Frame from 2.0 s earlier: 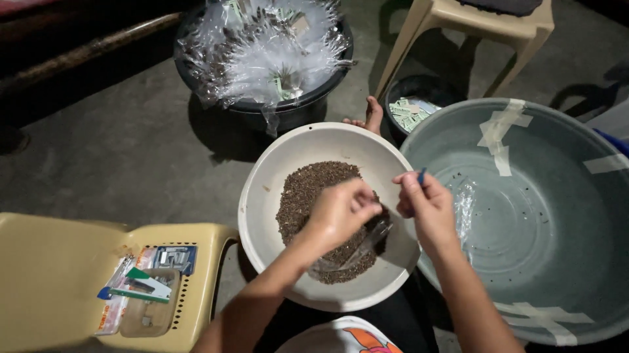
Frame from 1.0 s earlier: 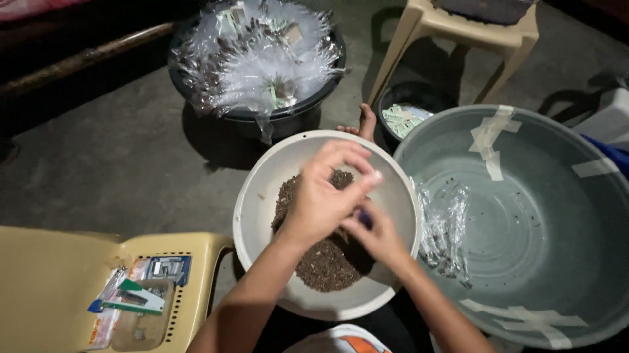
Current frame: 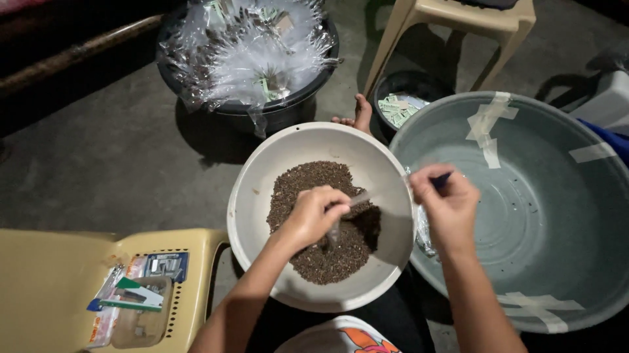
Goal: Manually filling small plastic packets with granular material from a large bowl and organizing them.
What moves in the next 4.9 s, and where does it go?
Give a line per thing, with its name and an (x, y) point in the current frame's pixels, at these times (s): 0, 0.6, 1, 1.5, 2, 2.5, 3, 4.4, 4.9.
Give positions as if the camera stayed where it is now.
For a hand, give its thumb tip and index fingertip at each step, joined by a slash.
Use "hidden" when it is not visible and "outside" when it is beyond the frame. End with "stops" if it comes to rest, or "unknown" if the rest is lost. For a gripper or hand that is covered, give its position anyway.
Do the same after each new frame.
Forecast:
small blue spoon: (439, 180) (480, 166) (466, 183) (422, 189) (390, 193) (374, 217) (369, 223) hidden hidden
stack of narrow empty plastic packets: (103, 324) (103, 324) (103, 324) (103, 324) (103, 324) (103, 324) (103, 324) (103, 324) (60, 320)
clear wrapper with orange print: (96, 329) (96, 329) (96, 329) (96, 329) (96, 329) (96, 329) (96, 329) (96, 329) (69, 319)
small clear plastic packet: (421, 218) (428, 245) stops
small clear plastic packet: (352, 203) (432, 170) (422, 208) hidden hidden hidden hidden hidden hidden
small clear plastic packet: hidden hidden (363, 198) (355, 205) (368, 212) (354, 223) (347, 222) hidden hidden
left hand: (347, 212)/(349, 208) (360, 188)/(368, 200) (333, 215)/(339, 208) (345, 177)/(350, 171) (351, 204)/(369, 205) (353, 217)/(353, 210) (338, 197)/(341, 199) (95, 330)/(84, 338) (53, 339)/(47, 342)
right hand: (410, 177)/(415, 178) (459, 152)/(461, 161) (442, 172)/(440, 175) (371, 236)/(364, 230) (373, 187)/(382, 189) (365, 220)/(363, 226) (359, 216)/(356, 218) unknown

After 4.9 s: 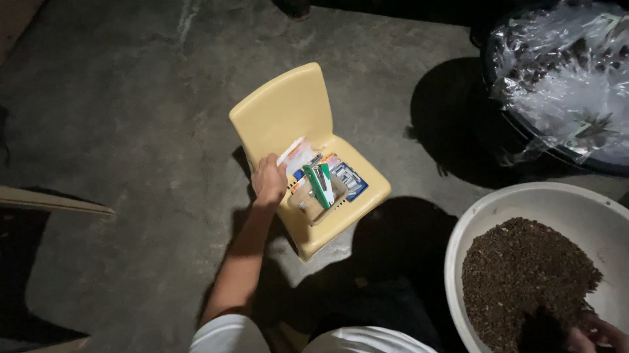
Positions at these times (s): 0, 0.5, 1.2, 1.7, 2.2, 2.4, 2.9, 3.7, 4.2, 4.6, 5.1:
stack of narrow empty plastic packets: (295, 158) (473, 234) outside outside outside outside outside (572, 263) (511, 246) stops
clear wrapper with orange print: (297, 161) (471, 236) outside outside outside outside outside outside outside outside outside
left hand: (282, 163)/(276, 161) (474, 253)/(484, 239) outside outside outside outside outside (549, 263)/(566, 255) outside outside outside

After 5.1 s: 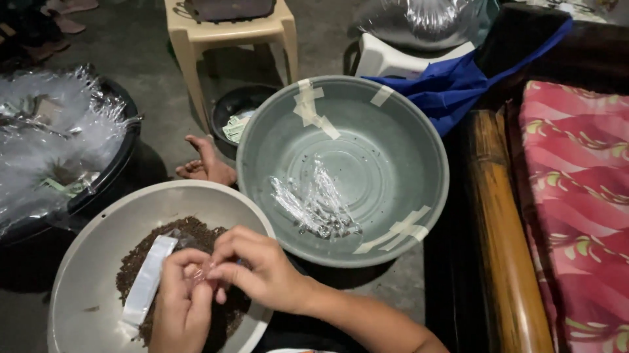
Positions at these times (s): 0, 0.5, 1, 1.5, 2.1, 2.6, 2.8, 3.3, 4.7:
stack of narrow empty plastic packets: (148, 279) (148, 279) (148, 279) (148, 279) (148, 279) hidden hidden hidden (180, 217)
clear wrapper with orange print: (201, 276) (237, 254) (265, 237) (278, 248) (298, 237) (468, 60) hidden hidden hidden
left hand: (207, 280)/(208, 261) (230, 263)/(219, 254) (244, 252)/(244, 239) (260, 246)/(258, 237) (263, 256)/(272, 250) (189, 117)/(190, 145) (192, 118)/(192, 146) (201, 114)/(200, 145) (183, 236)/(179, 216)
right hand: (220, 270)/(217, 264) (240, 260)/(232, 252) (257, 250)/(255, 243) (271, 258)/(270, 249) (319, 218)/(319, 210) (476, 70)/(477, 63) (476, 94)/(473, 84) (463, 141)/(467, 135) (266, 228)/(275, 184)

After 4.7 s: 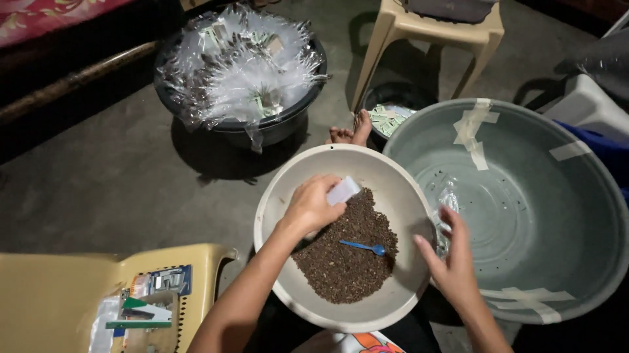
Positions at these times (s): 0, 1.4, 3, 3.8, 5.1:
stack of narrow empty plastic packets: (341, 192) (366, 203) (360, 234) (346, 216) (356, 203)
left hand: (337, 209)/(339, 190) (334, 180)/(341, 188) (378, 187)/(383, 218) (337, 181)/(346, 204) (366, 211)/(370, 204)
right hand: (414, 241)/(440, 207) (388, 226)/(396, 205) (370, 184)/(379, 212) (399, 173)/(400, 189) (362, 210)/(356, 155)

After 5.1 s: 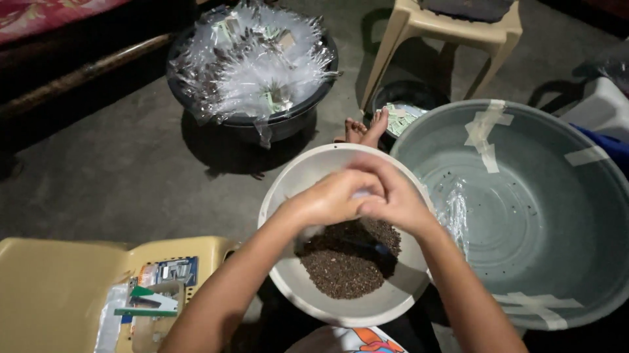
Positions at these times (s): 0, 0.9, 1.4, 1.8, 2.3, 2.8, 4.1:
white bowl of brown granules: (346, 235) (346, 235) (346, 235) (351, 232) (388, 247) (387, 187) (353, 255)
small blue spoon: (374, 247) (374, 247) (378, 258) (382, 267) (452, 258) (472, 192) (425, 269)
stack of narrow empty plastic packets: (360, 197) (343, 194) (373, 220) stops
left hand: (370, 206)/(375, 199) (326, 200)/(323, 191) (322, 197)/(311, 174) (284, 263)/(290, 257) (293, 243)/(303, 233) (296, 195)/(302, 191) (281, 249)/(275, 236)
right hand: (366, 205)/(362, 149) (371, 205)/(367, 187) (370, 260)/(367, 247) (389, 273)/(380, 254) (441, 265)/(441, 255) (457, 230)/(461, 223) (424, 282)/(425, 277)

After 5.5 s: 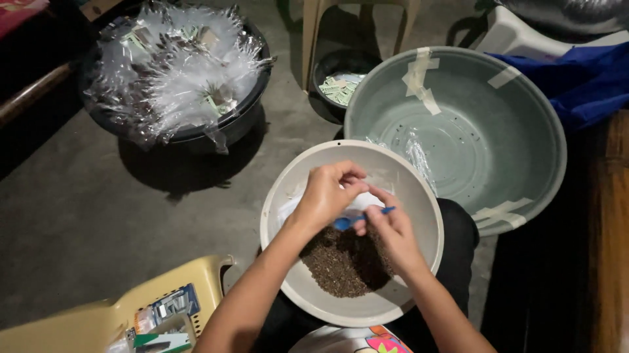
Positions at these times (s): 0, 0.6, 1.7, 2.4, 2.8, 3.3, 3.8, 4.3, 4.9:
small blue spoon: (360, 218) (351, 205) (408, 223) (424, 204) (407, 217) (393, 213) (396, 227) (430, 220) (446, 208)
small clear plastic packet: hidden (325, 219) (359, 258) (372, 254) (354, 250) (364, 218) (355, 260) (378, 260) (361, 262)
left hand: (366, 192)/(365, 179) (349, 176)/(341, 172) (385, 256)/(373, 244) (402, 238)/(390, 219) (383, 212)/(379, 207) (400, 218)/(391, 212) (382, 237)/(363, 227) (397, 262)/(381, 254) (385, 227)/(378, 210)
right hand: (375, 207)/(371, 190) (353, 200)/(352, 190) (414, 205)/(407, 216) (424, 197)/(414, 200) (416, 202)/(404, 195) (380, 223)/(374, 221) (400, 215)/(394, 222) (446, 202)/(430, 210) (465, 196)/(446, 197)

